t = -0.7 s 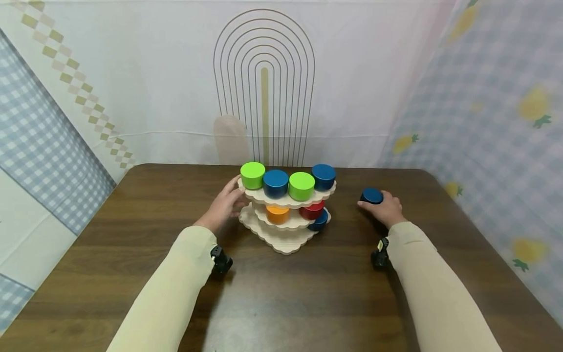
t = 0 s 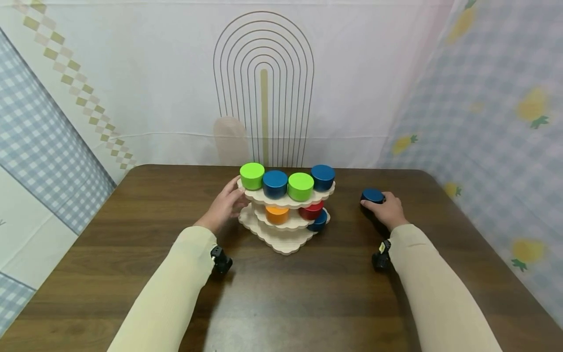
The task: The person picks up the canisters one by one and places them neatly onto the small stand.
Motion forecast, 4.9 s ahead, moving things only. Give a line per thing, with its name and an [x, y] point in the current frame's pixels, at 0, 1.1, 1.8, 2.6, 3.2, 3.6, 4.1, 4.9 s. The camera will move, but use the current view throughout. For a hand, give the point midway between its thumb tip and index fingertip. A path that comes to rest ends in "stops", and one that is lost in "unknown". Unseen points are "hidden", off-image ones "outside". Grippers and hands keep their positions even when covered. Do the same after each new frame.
blue round canister: [372, 198] [362, 202] [345, 221] [322, 237] [307, 244] [303, 245] [300, 243] [292, 236]
right hand: [375, 198] [363, 204] [346, 223] [322, 238] [307, 245] [303, 245] stops

